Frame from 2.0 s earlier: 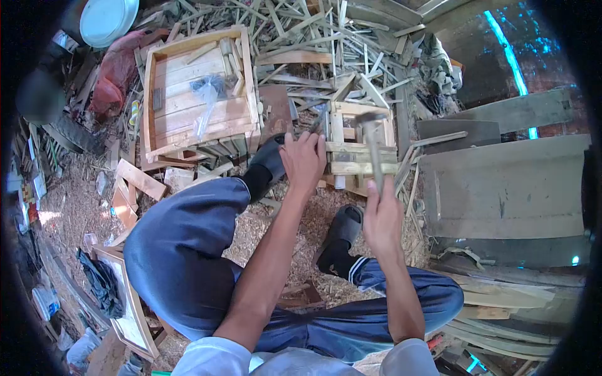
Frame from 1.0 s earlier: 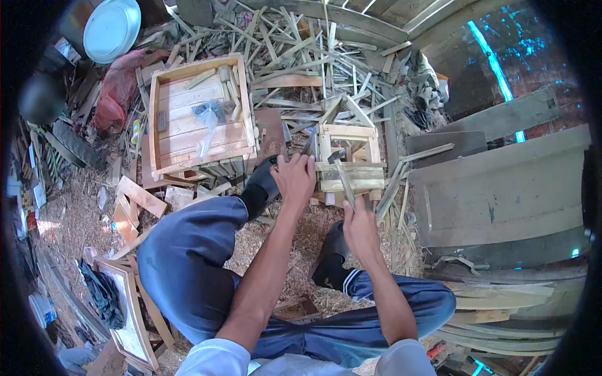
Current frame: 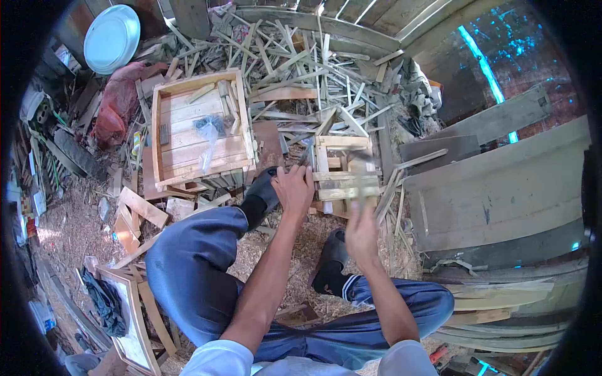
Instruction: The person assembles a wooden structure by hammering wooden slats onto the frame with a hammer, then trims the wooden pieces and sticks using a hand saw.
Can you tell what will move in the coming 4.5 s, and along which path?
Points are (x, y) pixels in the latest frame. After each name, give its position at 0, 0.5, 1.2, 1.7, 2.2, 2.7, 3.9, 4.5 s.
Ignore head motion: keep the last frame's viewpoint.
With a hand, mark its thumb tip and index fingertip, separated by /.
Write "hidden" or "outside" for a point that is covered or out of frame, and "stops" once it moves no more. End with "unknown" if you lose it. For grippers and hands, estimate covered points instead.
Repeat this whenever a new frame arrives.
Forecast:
hammer with wooden handle: (359, 186) (342, 187) (338, 189) (349, 176) (349, 186) (334, 194) (228, 151) (228, 151)
left hand: (310, 168)/(305, 172) (308, 164)/(303, 170) (309, 168)/(304, 172) (310, 169)/(305, 173) (310, 168)/(305, 173) (307, 168)/(303, 172) (387, 220)/(387, 223) (356, 238)/(348, 238)
right hand: (353, 204)/(357, 201) (347, 205)/(354, 206) (344, 212)/(351, 206) (351, 206)/(360, 199) (347, 207)/(354, 205) (338, 213)/(346, 213) (385, 242)/(385, 244) (371, 246)/(374, 248)

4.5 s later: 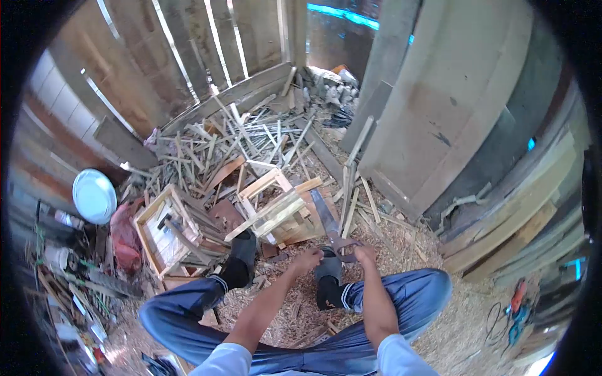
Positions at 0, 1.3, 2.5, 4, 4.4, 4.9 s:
hand saw: (330, 226) (246, 233) (301, 243) (284, 243) (269, 252) (273, 267)
thin wooden slat: (263, 213) (254, 220) (270, 225) (267, 229) (263, 231) (261, 233)
left hand: (325, 249)/(324, 252) (248, 229)/(240, 224) (261, 233)/(256, 227) (258, 235)/(252, 230) (253, 233)/(253, 231) (251, 233)/(251, 233)
right hand: (353, 246)/(361, 246) (271, 257)/(281, 258) (322, 269)/(321, 280) (295, 274)/(302, 281) (283, 280)/(294, 287) (284, 296)/(295, 303)

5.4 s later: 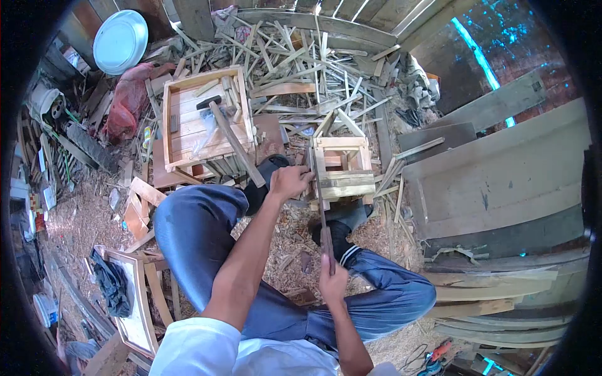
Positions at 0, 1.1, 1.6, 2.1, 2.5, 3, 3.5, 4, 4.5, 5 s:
hand saw: (324, 218) (321, 212) (322, 222) (323, 220) (322, 220) (320, 205) (317, 198) (316, 203) (319, 206) (320, 219)
right hand: (325, 255)/(324, 265) (321, 251)/(321, 266) (322, 261)/(320, 272) (323, 260)/(321, 274) (322, 258)/(321, 267) (320, 240)/(321, 254) (317, 236)/(316, 251) (318, 236)/(316, 253) (319, 243)/(318, 256) (319, 257)/(317, 262)

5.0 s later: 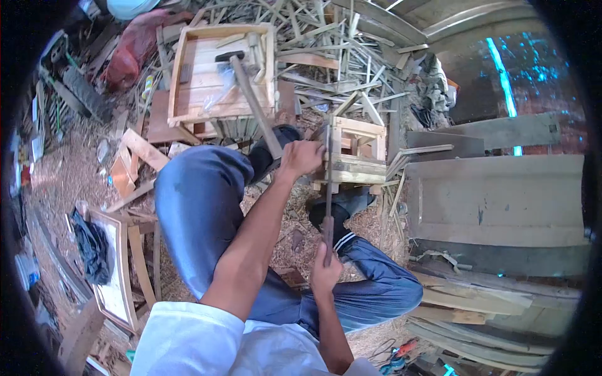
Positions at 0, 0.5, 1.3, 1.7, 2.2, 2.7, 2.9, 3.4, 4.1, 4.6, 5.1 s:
hand saw: (329, 202) (336, 189) (357, 218) (354, 208) (353, 205) (357, 214) (347, 204) (349, 210) (334, 204) stops
left hand: (323, 146)/(316, 150) (324, 146)/(321, 147) (328, 158)/(324, 153) (329, 159)/(324, 150) (333, 159)/(323, 154) (334, 156)/(325, 150) (336, 162)/(326, 148) (331, 156)/(323, 150) stops
right hand: (322, 243)/(318, 247) (331, 232)/(325, 245) (355, 257)/(347, 263) (351, 247)/(345, 261) (350, 243)/(340, 250) (352, 253)/(344, 258) (343, 245)/(338, 255) (344, 247)/(336, 253) (327, 241)/(326, 251) (324, 243)/(322, 258) (322, 242)/(321, 254)

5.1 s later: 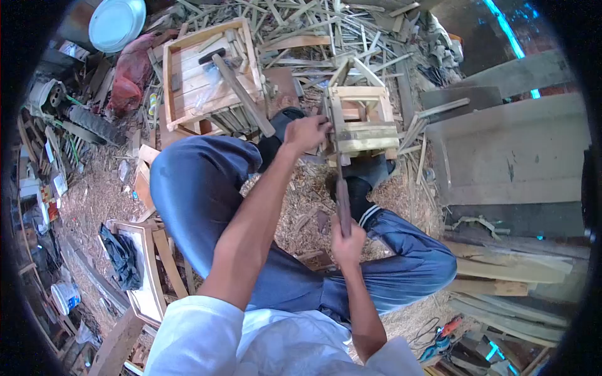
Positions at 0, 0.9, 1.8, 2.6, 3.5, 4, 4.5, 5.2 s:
hand saw: (340, 174) (340, 169) (339, 178) (337, 162) (337, 172) (334, 170) (337, 180) (338, 182)
right hand: (336, 217)/(339, 230) (336, 215)/(338, 230) (334, 223)/(338, 238) (333, 212)/(334, 220) (334, 218)/(338, 228) (330, 212)/(333, 226) (332, 232)/(333, 245) (336, 225)/(336, 239)

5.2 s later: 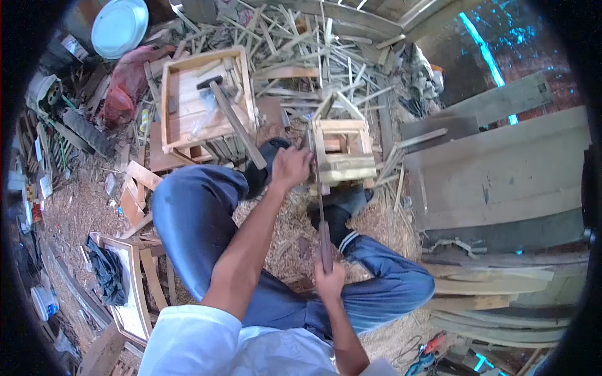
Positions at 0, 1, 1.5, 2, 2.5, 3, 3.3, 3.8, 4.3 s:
hand saw: (322, 211) (322, 214) (320, 191) (323, 210) (318, 199) (320, 210) (315, 206) (313, 206) (314, 183)
left hand: (311, 153)/(305, 154) (309, 148)/(304, 151) (307, 150)/(303, 154) (305, 148)/(301, 152) (305, 146)/(301, 149) stops
right hand: (319, 251)/(319, 264) (317, 257)/(317, 265) (314, 234)/(315, 247) (318, 250)/(322, 262) (313, 239)/(316, 254) (317, 254)/(319, 268) (310, 247)/(313, 260) (311, 255)/(313, 264) (309, 223)/(310, 237)

